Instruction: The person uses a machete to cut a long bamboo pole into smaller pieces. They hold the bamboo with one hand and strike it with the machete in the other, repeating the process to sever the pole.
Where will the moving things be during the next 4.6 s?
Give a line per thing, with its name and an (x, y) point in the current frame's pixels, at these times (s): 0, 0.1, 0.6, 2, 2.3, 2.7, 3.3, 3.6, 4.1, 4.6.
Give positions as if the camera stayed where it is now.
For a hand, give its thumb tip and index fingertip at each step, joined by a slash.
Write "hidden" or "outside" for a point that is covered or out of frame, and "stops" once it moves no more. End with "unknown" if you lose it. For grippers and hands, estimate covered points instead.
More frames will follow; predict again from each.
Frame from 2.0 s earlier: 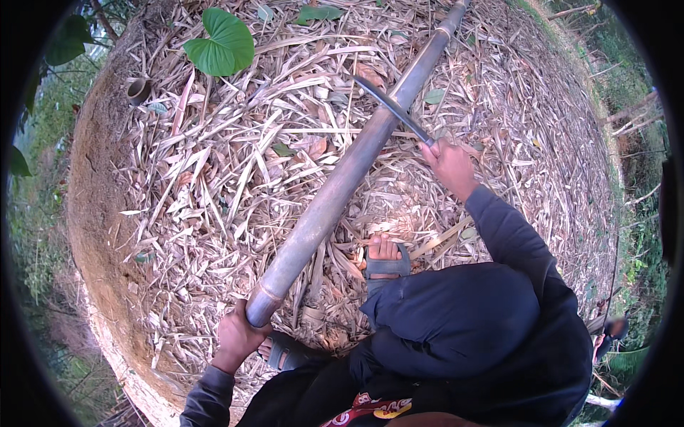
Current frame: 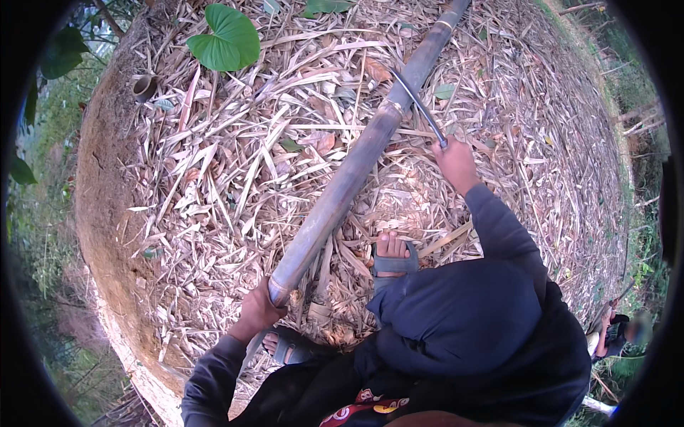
long dark bamboo pole: (391, 108) (386, 103) (385, 99) (377, 100) (386, 94) (376, 95) (390, 100) (386, 102) (377, 97) (388, 97)
machete: (421, 106) (383, 145) (410, 102) (393, 98) (417, 78) (438, 78) (413, 106) (399, 114) (373, 136) (412, 92)
left hand: (287, 308)/(270, 280) (278, 303)/(261, 280) (265, 296)/(250, 273) (256, 289)/(243, 272) (258, 290)/(245, 273) (265, 294)/(247, 272) (285, 319)/(285, 293) (283, 323)/(291, 299) stops
right hand: (424, 153)/(435, 149) (425, 153)/(435, 149) (424, 140)/(436, 135) (419, 131)/(429, 121) (427, 121)/(439, 115) (440, 114)/(450, 124) (421, 154)/(432, 151) (422, 150)/(434, 143) (416, 150)/(425, 142) (427, 129)/(437, 127)

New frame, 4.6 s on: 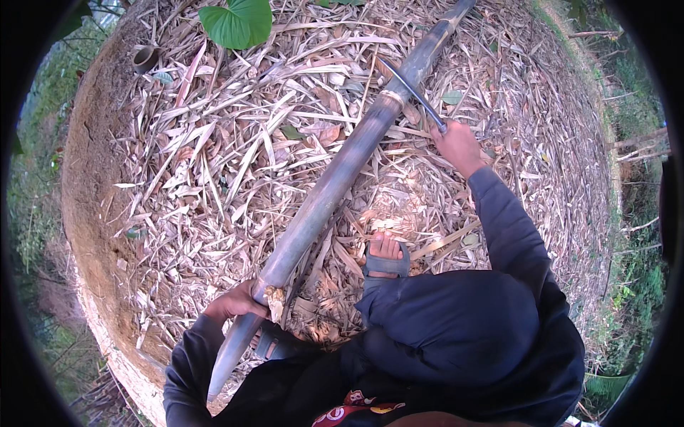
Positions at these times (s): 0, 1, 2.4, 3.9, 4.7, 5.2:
long dark bamboo pole: (392, 97) (399, 115) (375, 102) (380, 98) (383, 89) (382, 80)
machete: (417, 95) (406, 129) (392, 157) (406, 101) (372, 123) (363, 131)
left hand: (267, 318)/(275, 294) (289, 318)/(273, 292) (256, 317)/(235, 293) (258, 329)/(236, 296) (253, 359)/(251, 325) (242, 374)/(250, 345)
right hand: (428, 134)/(438, 133) (441, 164)/(452, 158) (411, 201)/(423, 196) (418, 146)/(430, 143) (414, 147)/(424, 145) (408, 152)/(419, 148)

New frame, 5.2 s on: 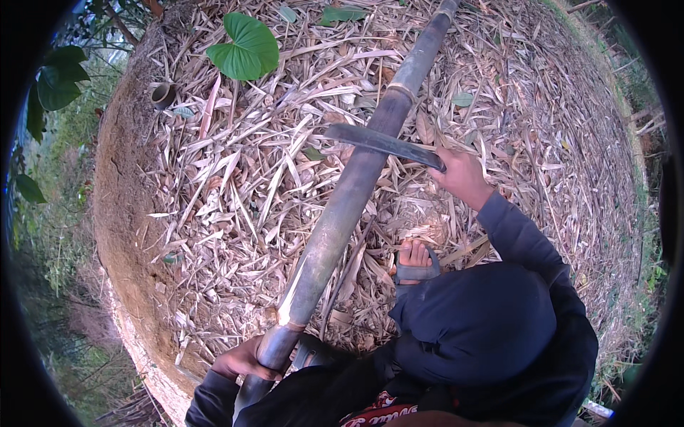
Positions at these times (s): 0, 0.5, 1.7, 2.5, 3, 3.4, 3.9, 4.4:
long dark bamboo pole: (401, 93) (402, 91) (389, 85) (352, 116) (390, 116) (382, 115) (386, 90) (383, 97)
machete: (389, 145) (431, 92) (394, 119) (385, 112) (396, 106) (395, 108) (408, 90) (377, 135)
left hand: (281, 381)/(289, 355) (275, 379)/(280, 347) (252, 375)/(263, 358) (266, 362)/(251, 335) (334, 258)/(311, 233) (317, 248)/(303, 217) (304, 274)/(318, 238) (306, 272)/(321, 241)
right hand: (434, 161)/(445, 156) (447, 139)/(458, 141) (431, 143)/(443, 142) (409, 152)/(419, 153) (409, 145)/(417, 151) (405, 147)/(415, 153) (419, 140)/(424, 141) (426, 151)/(431, 153)

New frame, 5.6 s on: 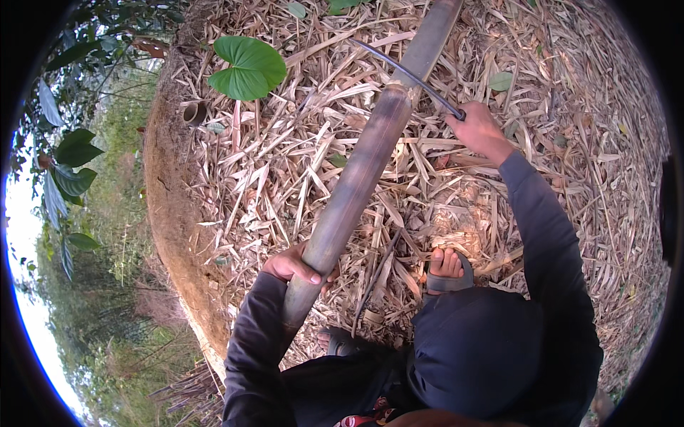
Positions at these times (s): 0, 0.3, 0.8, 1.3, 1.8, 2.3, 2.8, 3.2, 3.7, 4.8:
long dark bamboo pole: (399, 93) (394, 93) (395, 92) (394, 94) (400, 92) (398, 96) (388, 96) (394, 91) (396, 94) (381, 118)
machete: (415, 79) (380, 124) (392, 117) (382, 120) (441, 67) (423, 95) (402, 125) (432, 130) (444, 120) (470, 103)
left hand: (316, 284)/(342, 254) (315, 285)/(341, 254) (317, 285)/(342, 256) (318, 287)/(342, 255) (320, 287)/(343, 260) (317, 288)/(343, 257) (311, 279)/(334, 253) (311, 274)/(329, 250) (315, 277)/(329, 255) (351, 261)/(370, 231)
right hand: (446, 124)/(458, 130) (429, 152)/(441, 136) (434, 140)/(451, 136) (429, 138)/(452, 133) (456, 117)/(475, 118) (461, 118)/(476, 118) (444, 157)/(453, 146) (446, 175)/(457, 164) (448, 166)/(461, 168) (464, 147)/(479, 143)

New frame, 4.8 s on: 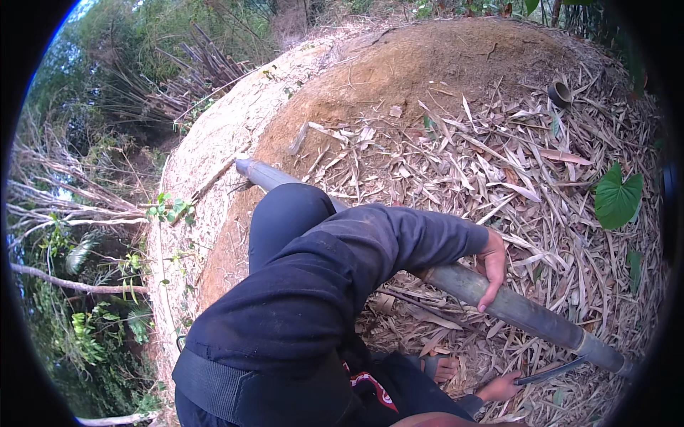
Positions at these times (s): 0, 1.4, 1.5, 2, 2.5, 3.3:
long dark bamboo pole: (580, 343) (578, 337) (576, 334) (573, 337) (571, 330) (573, 331)
machete: (550, 374) (576, 349) (555, 336) (564, 340) (556, 359) (558, 359)
left hand: (478, 310)/(488, 312) (463, 303)/(479, 293) (462, 301)/(479, 291) stops
right hand: (522, 369)/(519, 379) (545, 367)/(531, 375) (543, 367)/(531, 375) (543, 364)/(530, 373) (533, 356)/(526, 356) (532, 356)/(526, 358)

